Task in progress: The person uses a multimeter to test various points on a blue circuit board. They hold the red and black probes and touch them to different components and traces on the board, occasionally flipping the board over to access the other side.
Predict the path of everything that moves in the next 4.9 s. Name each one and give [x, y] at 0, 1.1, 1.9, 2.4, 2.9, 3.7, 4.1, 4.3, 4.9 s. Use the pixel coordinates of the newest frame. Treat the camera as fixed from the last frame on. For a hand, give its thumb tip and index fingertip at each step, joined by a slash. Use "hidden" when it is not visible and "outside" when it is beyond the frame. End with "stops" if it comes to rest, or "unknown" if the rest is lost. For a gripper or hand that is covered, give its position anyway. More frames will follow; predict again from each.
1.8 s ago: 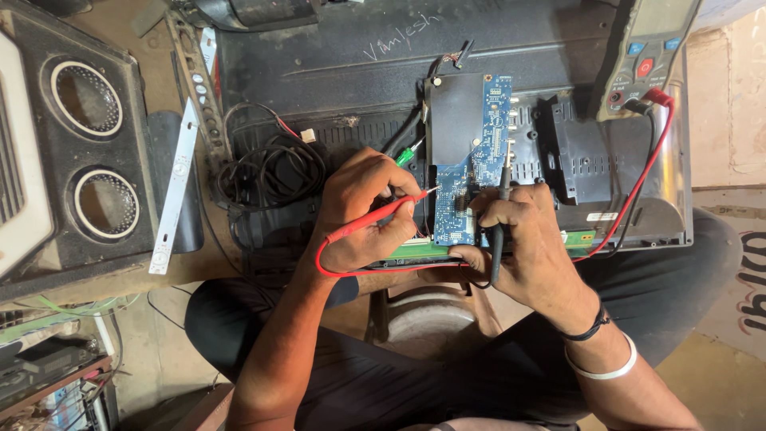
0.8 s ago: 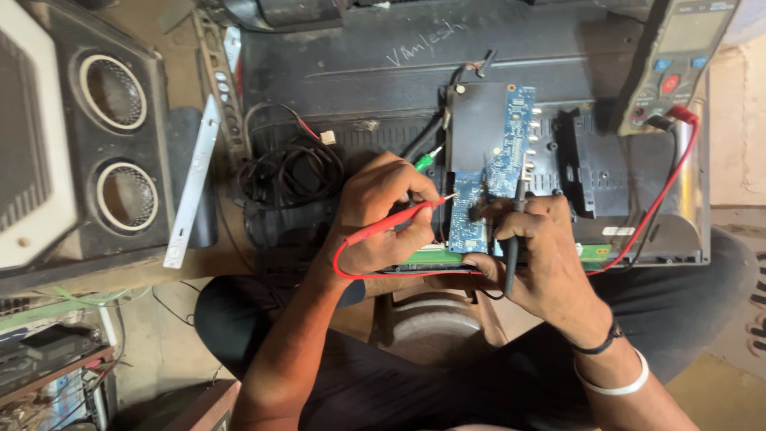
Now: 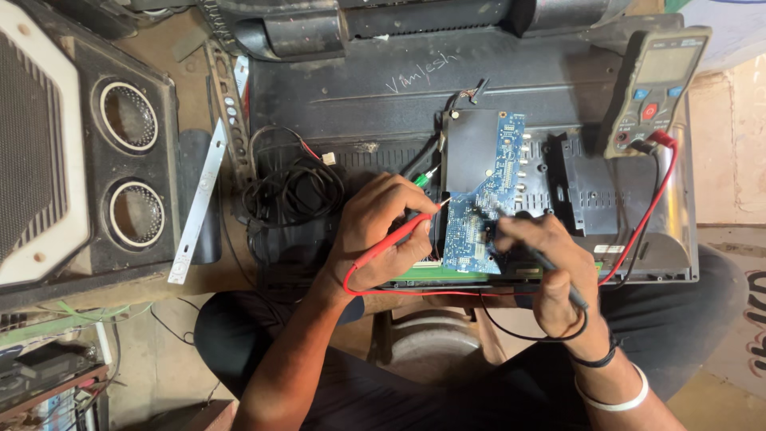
red multimeter probe: [399, 235] [399, 235] [411, 236] [413, 236] [400, 237] [400, 236] [401, 235] [393, 240] [401, 255]
black multimeter probe: [539, 256] [526, 261] [523, 258] [518, 262] [525, 261] [509, 256] [510, 255] [532, 263] [529, 267]
left hand: [423, 223]/[426, 207] [427, 222]/[428, 212] [434, 226]/[442, 210] [438, 227]/[445, 211] [423, 226]/[431, 215] [424, 223]/[427, 212] [425, 222]/[429, 211] [423, 227]/[426, 218] [430, 248]/[435, 243]
right hand: [554, 278]/[508, 221] [513, 252]/[518, 240] [509, 251]/[513, 240] [504, 259]/[506, 242] [511, 256]/[514, 244] [497, 258]/[496, 240] [498, 257]/[498, 239] [520, 260]/[520, 248] [514, 264]/[514, 254]

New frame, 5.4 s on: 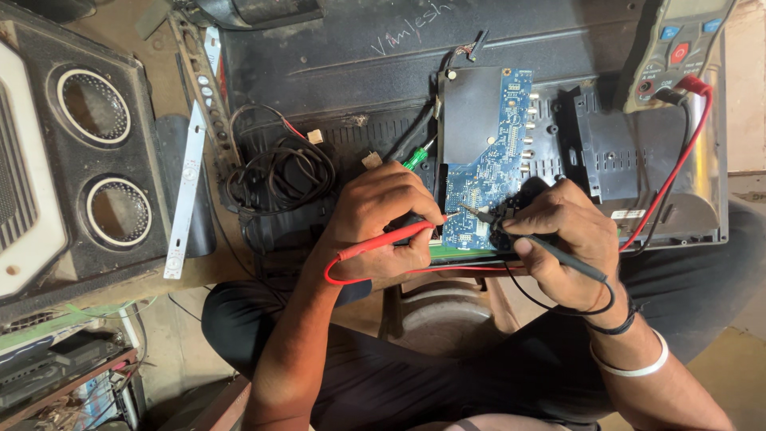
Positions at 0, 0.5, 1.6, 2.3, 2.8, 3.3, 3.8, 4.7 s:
red multimeter probe: [396, 236] [395, 234] [393, 230] [395, 226] [397, 222] [399, 197] [386, 176] [398, 177]
black multimeter probe: [535, 242] [535, 241] [531, 241] [538, 247] [535, 240] [511, 218] [516, 208] [521, 209]
left hand: [429, 221]/[430, 219] [425, 226]/[428, 220] [420, 223]/[423, 219] [428, 217]/[429, 208] [428, 212]/[428, 205] [434, 195]/[424, 170] [414, 182]/[416, 159] [422, 190]/[427, 175]
right hand: [520, 239]/[518, 228] [523, 243]/[518, 228] [518, 241]/[516, 228] [519, 249]/[519, 235] [520, 239]/[518, 230] [476, 254]/[496, 208] [481, 243]/[501, 198] [482, 250]/[511, 191]

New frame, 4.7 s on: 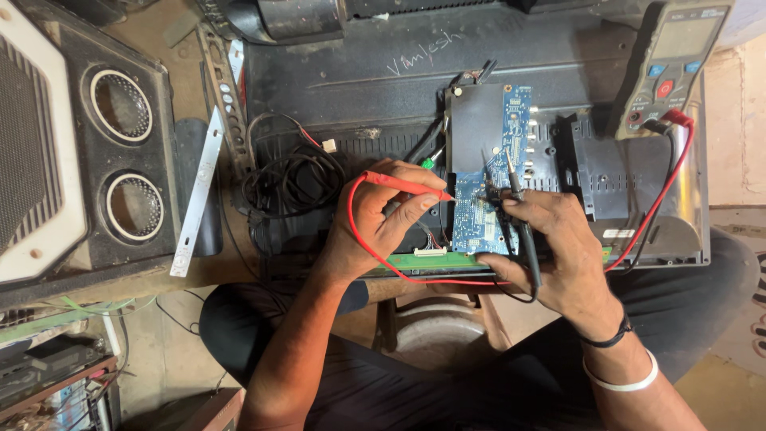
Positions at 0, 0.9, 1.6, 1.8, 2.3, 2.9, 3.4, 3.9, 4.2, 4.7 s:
red multimeter probe: [410, 187] [409, 187] [412, 189] [413, 192] [411, 207] [420, 221] stops
black multimeter probe: [523, 223] [524, 233] [524, 234] [525, 234] [539, 233] [533, 237] stops
left hand: [433, 199]/[438, 186] [432, 197]/[439, 178] [434, 193]/[439, 177] [438, 199]/[441, 181] [446, 212]/[453, 192] [450, 218]/[462, 194] [448, 218]/[460, 197] [449, 217]/[461, 193] stops
right hand: [485, 261]/[514, 205] [510, 239]/[522, 221] [512, 239]/[517, 219] [513, 235]/[518, 219] [531, 233]/[534, 221] [526, 236]/[529, 229] stops

